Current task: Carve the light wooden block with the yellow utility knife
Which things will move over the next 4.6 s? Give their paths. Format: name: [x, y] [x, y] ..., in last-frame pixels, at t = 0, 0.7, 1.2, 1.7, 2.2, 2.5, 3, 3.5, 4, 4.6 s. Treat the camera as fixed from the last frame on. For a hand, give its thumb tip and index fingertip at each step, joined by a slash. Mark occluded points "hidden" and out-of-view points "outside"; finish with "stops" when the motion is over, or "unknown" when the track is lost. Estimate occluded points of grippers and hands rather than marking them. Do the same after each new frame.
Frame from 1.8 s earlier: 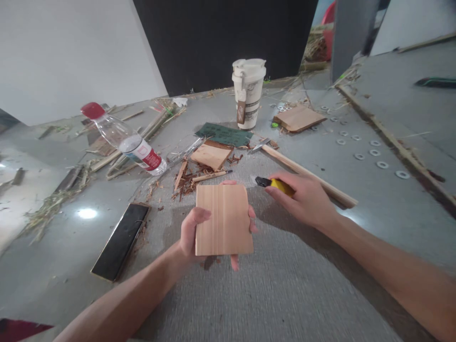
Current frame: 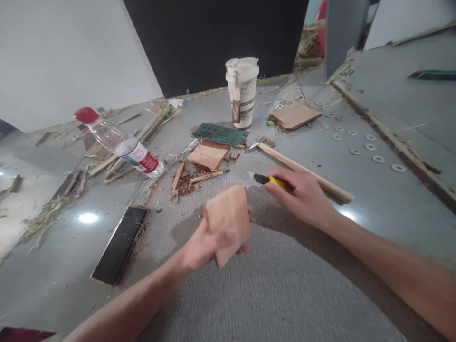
light wooden block: [227, 224] [249, 253] [257, 271] [261, 263] [256, 234] [247, 229] [224, 208] [220, 205] [230, 220] [218, 204]
yellow and black utility knife: [273, 181] [281, 198] [285, 205] [283, 202] [285, 198] [283, 198] [279, 197] [267, 203] [276, 192] [265, 210]
left hand: [237, 234]/[245, 199] [266, 285]/[263, 210] [263, 291]/[264, 222] [256, 260]/[260, 211] [260, 254]/[250, 197] [249, 227]/[214, 171] [222, 194]/[214, 189] [219, 192]/[210, 186] [227, 204]/[215, 197] [215, 189]/[205, 184]
right hand: [264, 183]/[268, 188] [262, 216]/[261, 212] [278, 260]/[265, 222] [271, 224]/[262, 217] [270, 209]/[257, 199] [268, 200]/[256, 197] [267, 205]/[270, 198] [263, 208]/[266, 204] [271, 197]/[270, 192] [260, 214]/[264, 209]

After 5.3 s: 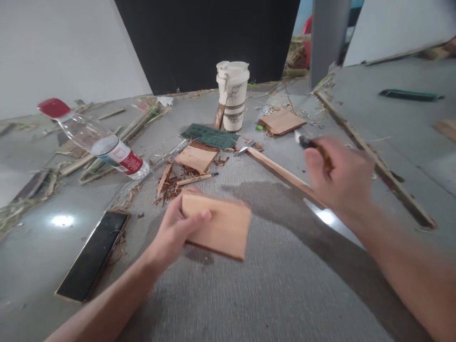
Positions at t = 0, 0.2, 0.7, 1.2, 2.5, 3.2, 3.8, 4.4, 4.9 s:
light wooden block: [217, 225] [198, 205] [202, 209] [213, 231] [206, 209] [205, 211] [201, 207] [208, 213] [206, 211]
yellow and black utility knife: [318, 151] [259, 201] [250, 212] [270, 177] [294, 162] [256, 209] [259, 201] [258, 207] [262, 204]
left hand: [210, 213]/[200, 203] [194, 190]/[186, 185] [199, 194]/[187, 188] [208, 218]/[197, 205] [201, 204]/[192, 197] [199, 200]/[186, 196] [196, 196]/[188, 193] [202, 202]/[190, 198] [200, 204]/[185, 204]
right hand: [301, 155]/[296, 158] [255, 203]/[257, 200] [244, 218]/[251, 212] [272, 179]/[273, 176] [284, 163]/[284, 167] [247, 219]/[253, 209] [254, 203]/[257, 200] [252, 214]/[258, 206] [253, 213]/[257, 198]

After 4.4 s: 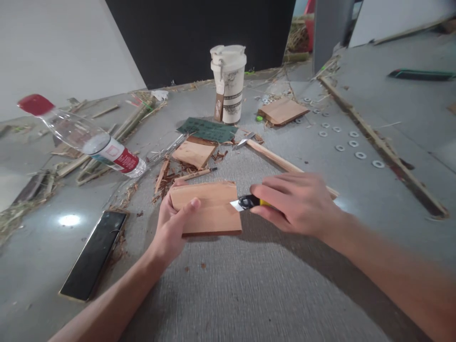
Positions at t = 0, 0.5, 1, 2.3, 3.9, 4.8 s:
yellow and black utility knife: [259, 201] [263, 198] [260, 191] [257, 197] [254, 208] [254, 207]
left hand: [199, 198]/[188, 194] [196, 201]/[182, 201] [197, 199]/[186, 194] [199, 194]/[191, 190] [193, 190]/[191, 185] [193, 189]/[191, 184]
right hand: [252, 210]/[258, 200] [253, 208]/[257, 192] [259, 182]/[266, 176] [250, 204]/[258, 202] [247, 218]/[253, 210] [247, 216]/[253, 209]

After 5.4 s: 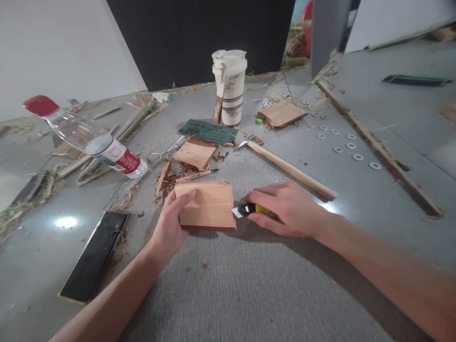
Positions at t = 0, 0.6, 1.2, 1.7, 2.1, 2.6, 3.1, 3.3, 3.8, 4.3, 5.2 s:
yellow and black utility knife: [256, 209] [260, 196] [257, 212] stops
left hand: [196, 189]/[192, 184] [186, 187]/[187, 186] [191, 189]/[185, 189] [191, 189]/[186, 190] [190, 188]/[186, 188] stops
right hand: [248, 217]/[251, 210] [253, 201]/[254, 197] [250, 221]/[249, 212] [249, 221]/[249, 212] [249, 220]/[248, 211] [247, 219]/[248, 211] stops

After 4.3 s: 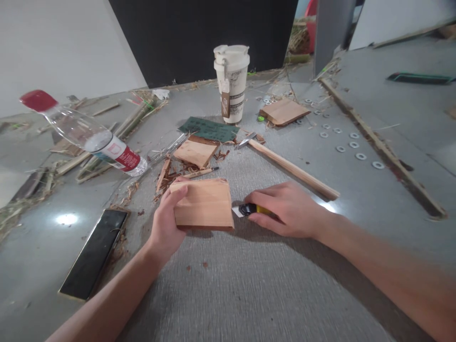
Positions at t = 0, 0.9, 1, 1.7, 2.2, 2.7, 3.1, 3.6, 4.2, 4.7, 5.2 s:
light wooden block: [202, 204] [201, 204] [201, 204] [202, 205] [224, 245] [204, 207] [230, 247] [203, 206] [214, 222] [205, 209] [206, 209]
yellow and black utility knife: [256, 208] [257, 208] [256, 208] [257, 208] [273, 185] [257, 216] [296, 160] [254, 219] [294, 167] [256, 217] [275, 187]
left hand: [186, 185]/[187, 183] [188, 184]/[187, 183] [189, 184]/[187, 183] [195, 189]/[188, 185] [211, 218]/[200, 209] [201, 192]/[188, 187] [217, 219]/[201, 210] [198, 192]/[187, 189] [208, 208]/[194, 204] [199, 193]/[187, 191] [204, 196]/[191, 195]
right hand: [247, 217]/[249, 210] [247, 217]/[250, 210] [247, 217]/[251, 211] [247, 216]/[249, 210] [264, 189]/[261, 185] [249, 223]/[255, 214] [282, 168]/[283, 168] [245, 227]/[253, 219] [282, 169]/[284, 175] [247, 226]/[255, 217] [268, 187]/[270, 188]

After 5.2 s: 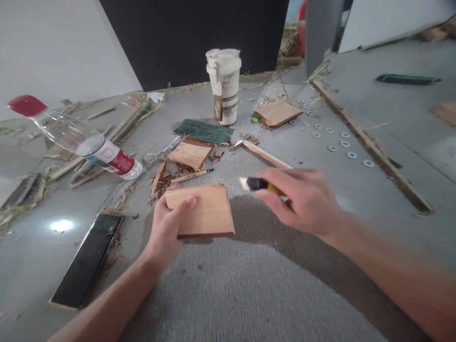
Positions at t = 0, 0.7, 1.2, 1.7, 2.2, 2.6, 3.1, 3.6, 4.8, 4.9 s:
light wooden block: [201, 211] [224, 239] [201, 212] [212, 223] [202, 216] [202, 217] [199, 212] [199, 216] [199, 211] [200, 212]
yellow and black utility knife: [268, 187] [313, 142] [255, 204] [299, 152] [255, 208] [260, 184] [260, 200] [256, 209] stops
left hand: [198, 198]/[186, 197] [218, 220]/[201, 217] [198, 198]/[185, 197] [208, 208]/[196, 206] [199, 202]/[183, 202] [201, 212]/[189, 205] [191, 198]/[182, 197] [193, 203]/[182, 204] stops
right hand: [261, 188]/[264, 189] [293, 151]/[293, 158] [245, 211]/[256, 208] [281, 156]/[288, 167] [245, 213]/[257, 209] [256, 180]/[268, 183] [248, 206]/[253, 205] [244, 216]/[254, 214] stops

